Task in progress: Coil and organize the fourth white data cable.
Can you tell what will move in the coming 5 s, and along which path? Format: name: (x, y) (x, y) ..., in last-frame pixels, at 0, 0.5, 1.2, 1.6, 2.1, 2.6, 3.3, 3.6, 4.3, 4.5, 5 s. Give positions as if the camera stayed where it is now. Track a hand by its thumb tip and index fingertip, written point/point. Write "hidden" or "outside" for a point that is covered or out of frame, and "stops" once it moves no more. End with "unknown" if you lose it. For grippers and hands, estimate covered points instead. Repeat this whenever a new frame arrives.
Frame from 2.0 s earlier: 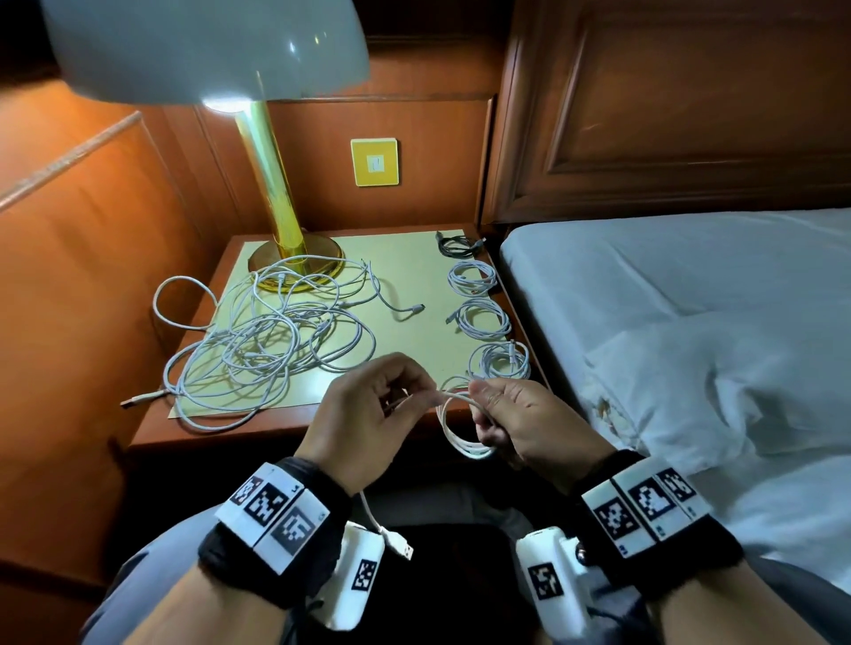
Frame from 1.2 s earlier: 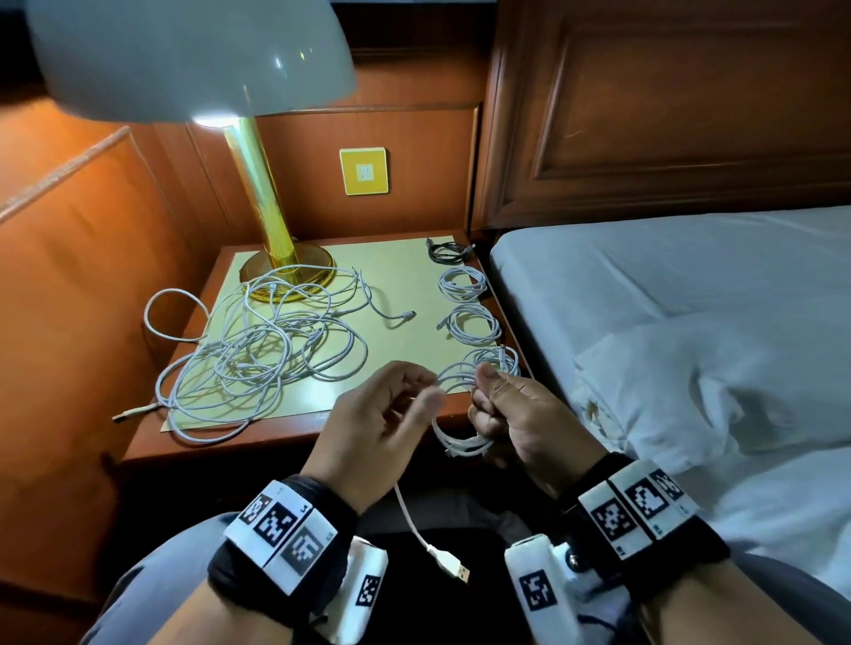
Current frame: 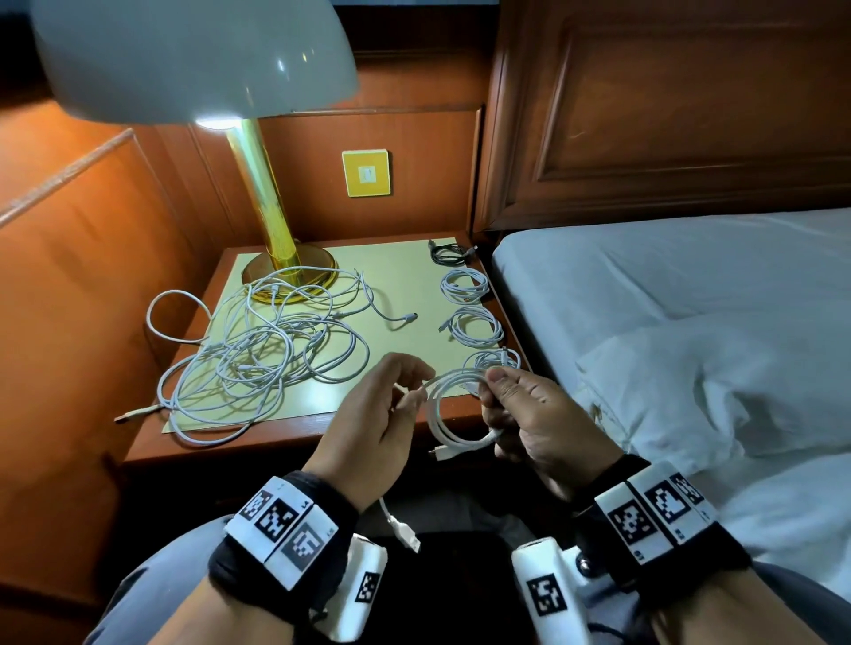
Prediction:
white data cable: (460, 410) (449, 417) (453, 408) (464, 398) (469, 399) (497, 371) (450, 380) (444, 375) (418, 359) (451, 380) (450, 382)
left hand: (416, 390)/(433, 378) (420, 392)/(421, 384) (450, 429)/(457, 382) (453, 421)/(454, 372) (469, 395)/(437, 369) (443, 440)/(473, 421) (433, 383)/(440, 399) (424, 383)/(438, 389) (391, 365)/(412, 360) (420, 379)/(442, 378) (422, 377)/(432, 389)
right hand: (489, 366)/(488, 400) (470, 377)/(471, 413) (471, 376)/(477, 409) (482, 366)/(486, 401) (486, 364)/(490, 401) (540, 334)/(524, 362) (484, 367)/(473, 392) (477, 368)/(460, 391) (474, 390)/(479, 368) (471, 390)/(481, 369) (481, 396)/(457, 377)

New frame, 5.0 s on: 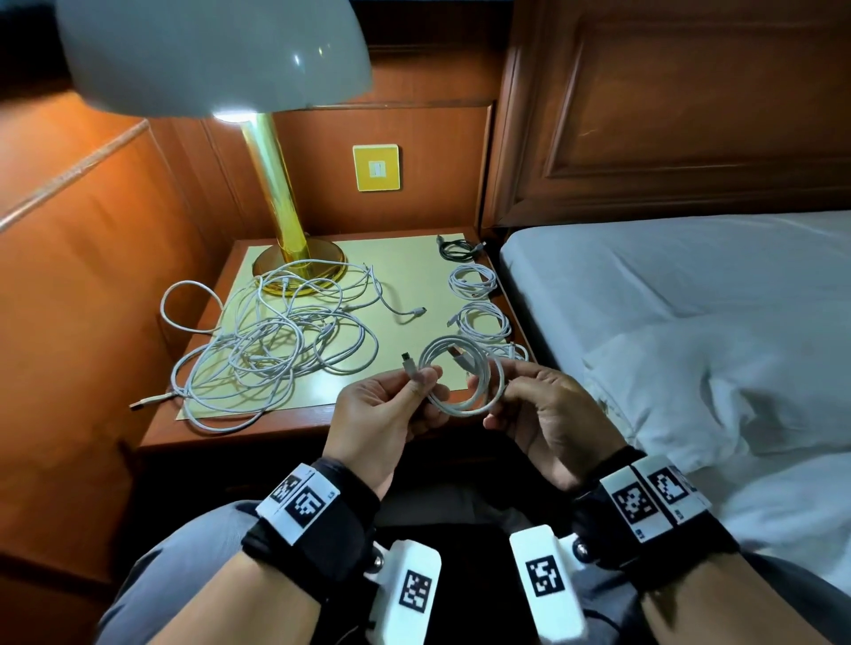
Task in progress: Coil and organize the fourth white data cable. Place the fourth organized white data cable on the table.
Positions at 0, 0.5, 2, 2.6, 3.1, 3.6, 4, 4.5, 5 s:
white data cable: (460, 375) (472, 388) (463, 395) (457, 386) (419, 387) (433, 377) stops
left hand: (433, 370)/(442, 381) (448, 378)/(453, 402) (437, 370)/(447, 383) (439, 382)/(443, 392) (399, 376)/(403, 386) (418, 368)/(410, 365) (393, 363)/(392, 362) (286, 363)/(284, 368) (290, 346)/(294, 351)
right hand: (491, 390)/(467, 371) (476, 382)/(504, 355) (485, 374)/(473, 387) (484, 378)/(482, 364) (456, 417)/(464, 384) (443, 408)/(474, 361) (445, 425)/(447, 393) (359, 345)/(362, 327) (355, 304)/(365, 304)

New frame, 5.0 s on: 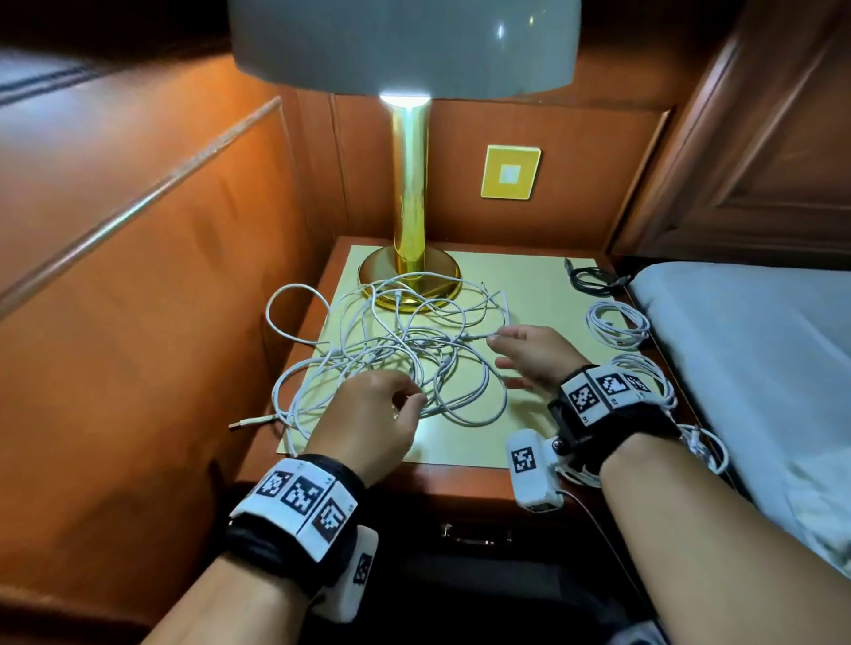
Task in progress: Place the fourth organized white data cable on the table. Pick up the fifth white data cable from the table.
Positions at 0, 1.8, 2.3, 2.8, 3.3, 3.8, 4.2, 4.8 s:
white data cable: (445, 348) (468, 365) (404, 473) (432, 405) (419, 346) (493, 335) (504, 284) (491, 590)
left hand: (422, 389)/(423, 395) (438, 344)/(439, 335) unknown
right hand: (487, 339)/(492, 337) (509, 410)/(508, 373) (400, 421)/(390, 322) (438, 338)/(408, 331) (438, 326)/(428, 324) (544, 296)/(538, 287) (538, 304)/(528, 304) (498, 595)/(494, 547)

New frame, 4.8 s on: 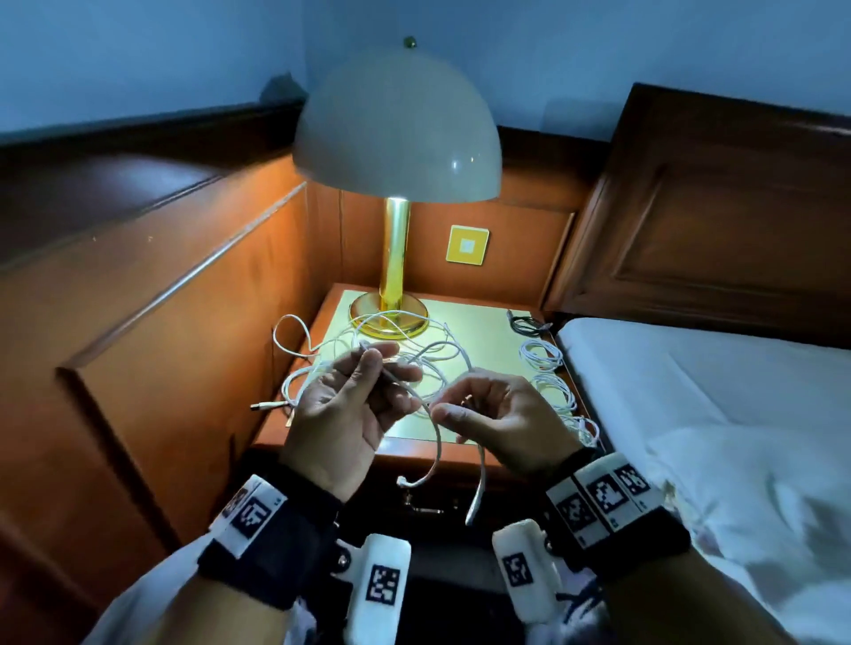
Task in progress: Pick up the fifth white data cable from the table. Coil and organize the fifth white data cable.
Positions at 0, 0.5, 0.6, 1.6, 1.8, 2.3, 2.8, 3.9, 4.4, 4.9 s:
white data cable: (432, 419) (574, 577) (577, 570) (538, 516) (544, 413) (554, 426) (556, 476) (551, 472) (549, 467) (550, 478)
left hand: (376, 354)/(399, 353) (522, 451)/(530, 472) (508, 438)/(495, 462) (529, 426)/(547, 426) (508, 404)/(514, 404) (492, 436)/(513, 437) (559, 457)/(550, 435) (539, 431)/(550, 430) stops
right hand: (435, 419)/(436, 417) (554, 525)/(553, 556) (579, 531)/(583, 568) (598, 461)/(604, 485) (623, 429)/(617, 444) (714, 417)/(702, 404) (582, 460)/(567, 471) (587, 473)/(579, 459) (580, 461)/(587, 462) (575, 471)/(586, 473)

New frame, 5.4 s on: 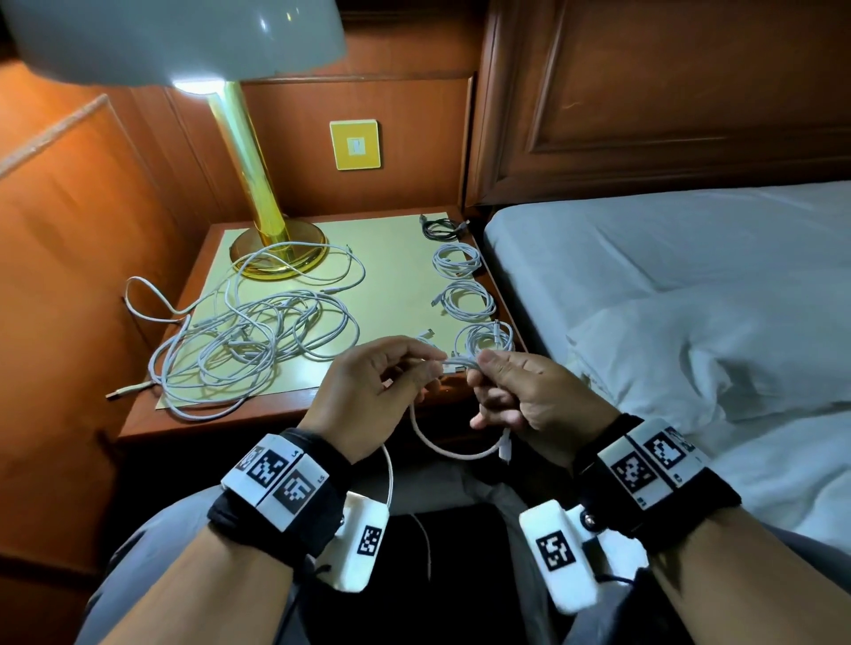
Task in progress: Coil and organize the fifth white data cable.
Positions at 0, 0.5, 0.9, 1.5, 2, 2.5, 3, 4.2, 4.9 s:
white data cable: (455, 410) (517, 341) (487, 369) (483, 398) (484, 406) (478, 398) (476, 405) (475, 400) (475, 388)
left hand: (433, 365)/(443, 357) (373, 363)/(408, 347) (449, 417)/(465, 411) (474, 402)/(453, 395) (468, 395)/(448, 353) (449, 382)/(457, 401) (452, 374)/(457, 364) (444, 382)/(463, 343) (449, 370)/(454, 332)
right hand: (479, 346)/(472, 378) (585, 284)/(578, 318) (536, 315)/(527, 349) (492, 341)/(491, 373) (492, 344)/(518, 371) (476, 359)/(480, 358) (492, 341)/(474, 360) (486, 346)/(467, 371) (497, 335)/(484, 356)

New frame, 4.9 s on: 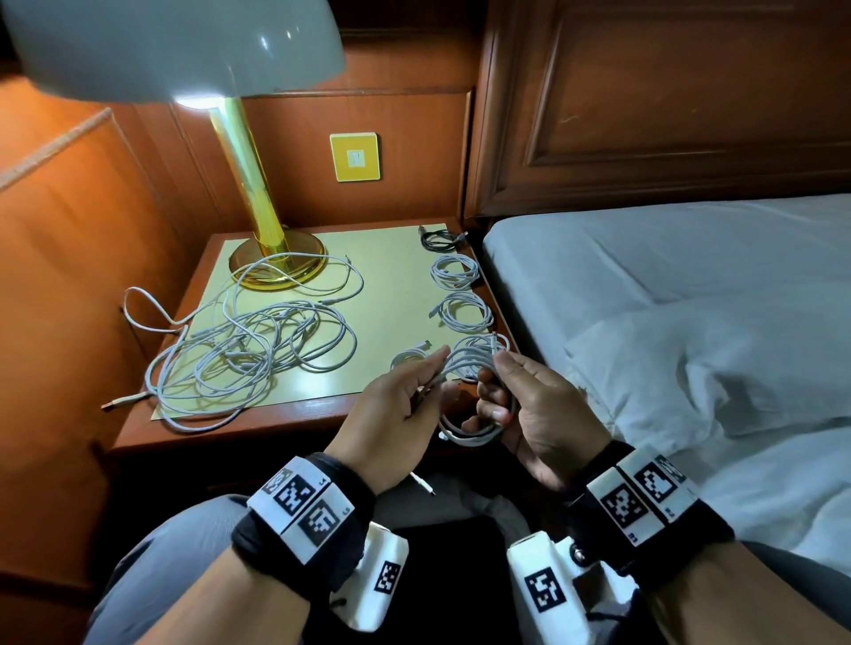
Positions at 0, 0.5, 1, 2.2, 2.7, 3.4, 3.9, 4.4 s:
white data cable: (469, 402) (459, 406) (491, 363) (476, 429) (466, 414) (464, 414) (459, 409) (465, 401)
left hand: (443, 383)/(449, 346) (442, 377)/(451, 346) (414, 362)/(421, 362) (457, 392)/(442, 373) (452, 384)/(457, 397) (434, 375)/(457, 375) (460, 402)/(435, 361) (450, 395)/(435, 396)
right hand: (491, 349)/(478, 370) (483, 364)/(468, 385) (542, 317)/(550, 348) (475, 374)/(492, 410) (486, 360)/(489, 386) (472, 365)/(473, 392) (466, 365)/(468, 388) (471, 360)/(471, 388)

